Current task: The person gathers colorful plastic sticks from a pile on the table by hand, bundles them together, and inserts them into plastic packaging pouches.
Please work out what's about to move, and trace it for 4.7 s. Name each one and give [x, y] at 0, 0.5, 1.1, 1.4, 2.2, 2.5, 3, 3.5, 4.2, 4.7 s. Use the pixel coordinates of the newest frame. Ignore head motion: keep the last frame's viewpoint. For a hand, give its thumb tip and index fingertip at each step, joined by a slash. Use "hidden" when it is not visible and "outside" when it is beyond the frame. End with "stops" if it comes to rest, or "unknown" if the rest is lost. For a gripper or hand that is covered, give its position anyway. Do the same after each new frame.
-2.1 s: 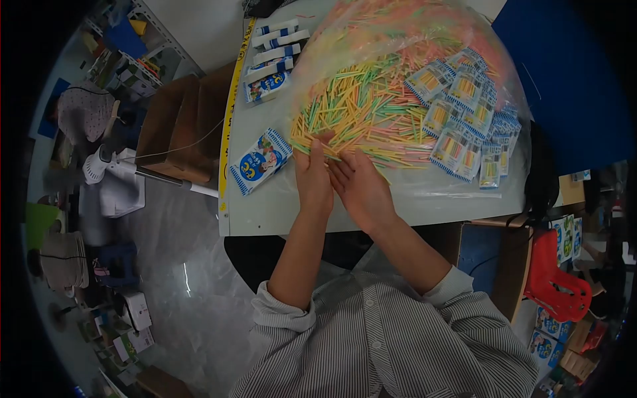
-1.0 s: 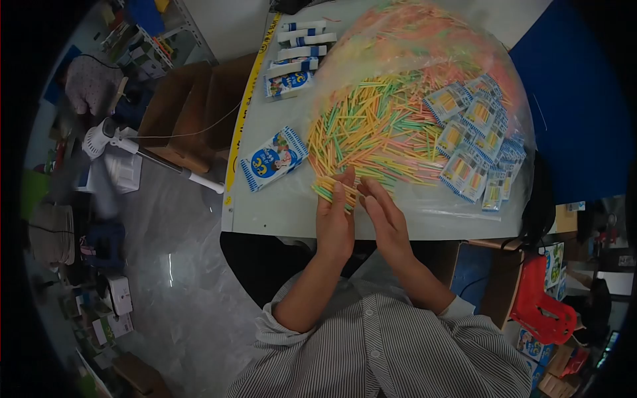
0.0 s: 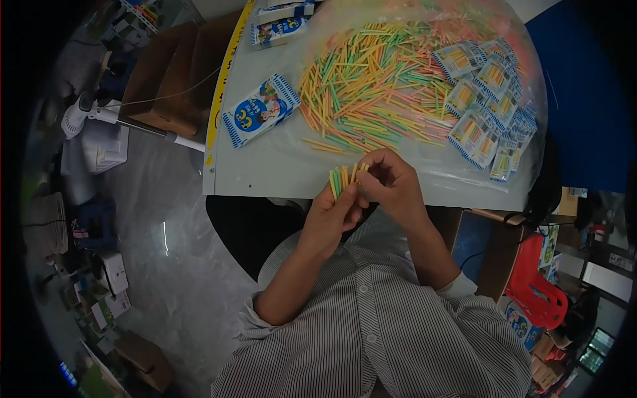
left hand: [350, 184]/[361, 189] [347, 186]/[355, 191] [344, 190]/[352, 195] [341, 187]/[351, 191] [343, 190]/[351, 195] [338, 189]/[348, 193] [345, 196]/[352, 201] [342, 195]/[351, 202] [343, 197]/[348, 206] unknown
right hand: [361, 173]/[364, 168] [349, 181]/[350, 177] [347, 184]/[346, 178] [353, 180]/[351, 160] [345, 185]/[347, 179] [351, 184]/[354, 177] [343, 187]/[343, 183] [344, 190]/[344, 182] [340, 187]/[336, 178] [340, 192]/[335, 182]

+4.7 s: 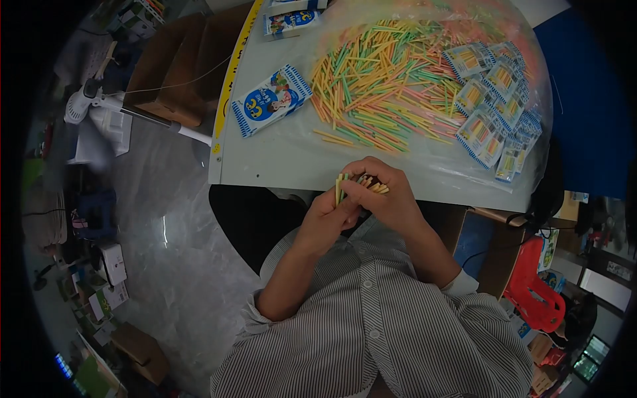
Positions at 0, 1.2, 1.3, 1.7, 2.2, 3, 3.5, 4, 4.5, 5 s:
bundle of colorful plastic sticks: [358, 184] [313, 170] [312, 164] [341, 161] [357, 166] [395, 157] [406, 153] [417, 152] [391, 167] [401, 144]
blue and white packaging pouch: [271, 100] [271, 100] [271, 100] [271, 100] [271, 100] [268, 107] [323, 123] [371, 137] [357, 133] [357, 137]
right hand: [351, 184]/[346, 173] [357, 118]/[362, 116] [363, 107]/[365, 110] [353, 143]/[346, 125] [348, 165]/[332, 179] [373, 153]/[375, 155] [385, 148]/[384, 146] [386, 158]/[399, 157] [367, 172]/[375, 165] [381, 151]/[384, 143]

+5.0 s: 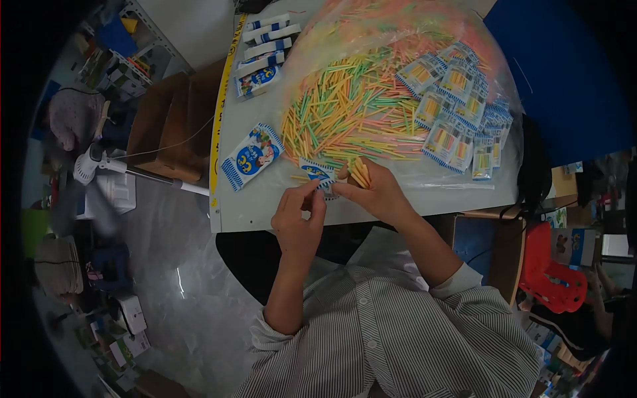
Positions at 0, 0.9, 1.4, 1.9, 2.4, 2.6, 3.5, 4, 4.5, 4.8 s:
bundle of colorful plastic sticks: [359, 174] [351, 179] [346, 181] [348, 177] [352, 189] hidden hidden hidden hidden hidden
blue and white packaging pouch: [320, 177] [338, 195] [336, 195] [332, 185] [349, 197] [354, 200] [344, 171] [349, 195] [421, 78] [412, 88]
left hand: [319, 195]/[316, 181] [325, 187]/[322, 185] [323, 185]/[320, 185] [319, 186]/[315, 184] [336, 193]/[334, 189] [341, 192]/[338, 190] [314, 191]/[295, 172] [349, 209]/[348, 194] [316, 197]/[318, 191] [311, 197]/[313, 191]
right hand: [342, 184]/[345, 176] [360, 182]/[362, 173] [350, 191]/[357, 175] [344, 193]/[356, 167] [370, 208]/[375, 183] [366, 199]/[365, 189] [363, 176]/[359, 163] [365, 203]/[363, 184] [422, 74]/[437, 69] [414, 85]/[426, 64]

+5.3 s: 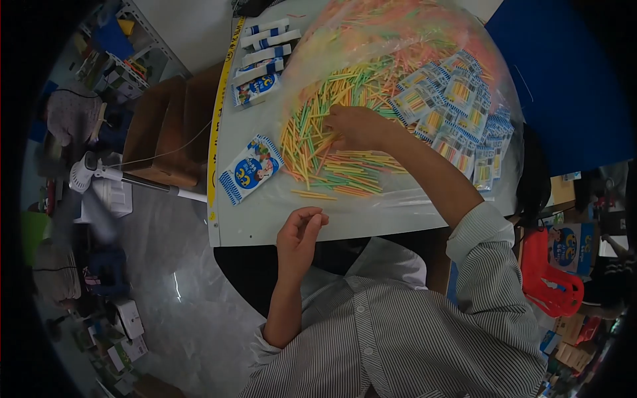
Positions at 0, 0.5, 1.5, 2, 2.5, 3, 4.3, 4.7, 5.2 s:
bundle of colorful plastic sticks: hidden hidden [340, 160] [328, 164] [339, 171] [341, 179] [331, 193] [305, 202] [327, 203]
left hand: [316, 217]/[319, 211] [317, 195]/[325, 190] [338, 155]/[339, 153] [322, 142]/[332, 143] [335, 151]/[348, 152] [340, 159]/[350, 159] [325, 181]/[338, 177] [300, 191]/[310, 183] [329, 191]/[338, 185]
right hand: [340, 143]/[330, 128] [353, 126]/[363, 129] [363, 172]/[360, 160] [368, 141]/[369, 135] [344, 146]/[348, 146] [335, 149]/[327, 153] [349, 168]/[337, 158] [355, 187]/[358, 182] [354, 172]/[351, 169]

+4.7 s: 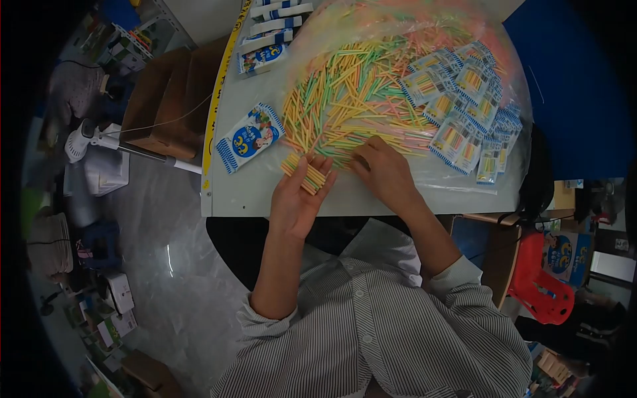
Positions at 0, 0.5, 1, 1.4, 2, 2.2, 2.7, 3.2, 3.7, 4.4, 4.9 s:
bundle of colorful plastic sticks: [304, 173] [327, 176] [314, 165] [325, 192] [330, 203] [322, 201] [319, 203] [323, 204] [326, 204] [330, 210] [330, 213]
left hand: [299, 161]/[310, 154] [330, 164]/[340, 158] [320, 158]/[327, 145] [323, 182]/[338, 176] [340, 204]/[351, 205] [333, 201]/[344, 204] [329, 203]/[340, 207] [331, 206]/[342, 208] [332, 207]/[340, 214] [334, 213]/[344, 221] [334, 215]/[340, 223]
right hand: [357, 162]/[361, 158] [358, 145]/[355, 142] [359, 160]/[344, 147] [365, 171]/[346, 152] [343, 192]/[339, 186] [339, 193]/[337, 184] [336, 195]/[333, 185] [334, 197]/[332, 191] [329, 199]/[326, 190] [327, 210]/[323, 202] [329, 209]/[328, 204]

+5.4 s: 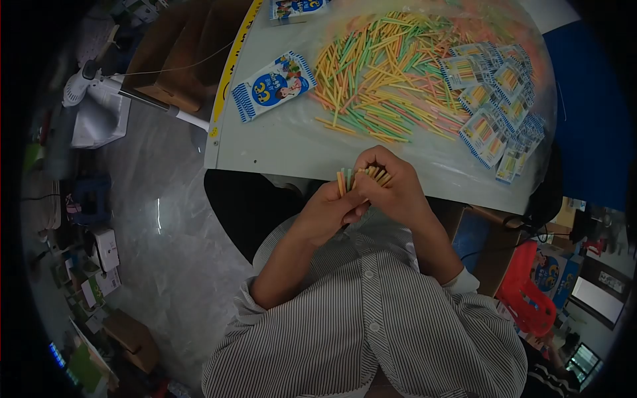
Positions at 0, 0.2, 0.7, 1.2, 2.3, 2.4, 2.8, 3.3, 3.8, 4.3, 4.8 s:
bundle of colorful plastic sticks: [358, 181] [359, 185] [363, 192] [418, 138] [400, 147] [400, 152] [401, 153] [412, 147] [376, 170] [396, 142] [372, 159]
blue and white packaging pouch: [274, 87] [274, 87] [274, 87] [278, 79] [280, 77] [274, 77] [268, 75] [356, 138] [338, 146] [333, 148] [329, 145]
left hand: [362, 187]/[368, 197] [364, 189]/[374, 200] [364, 202]/[375, 209] [299, 111]/[290, 91] [276, 82]/[264, 83] [286, 94]/[275, 95] [255, 80]/[253, 74] [336, 131]/[312, 107] [346, 159]/[338, 143] [355, 157]/[353, 141] [350, 154]/[348, 143]
right hand: [359, 177]/[354, 166] [359, 177]/[349, 172] [358, 194]/[337, 194] [407, 132]/[390, 140] [379, 141]/[379, 146] [382, 145]/[382, 150] [384, 145]/[384, 144] [384, 147]/[394, 142] [363, 171]/[374, 166] [377, 144]/[382, 142] [371, 184]/[377, 143]

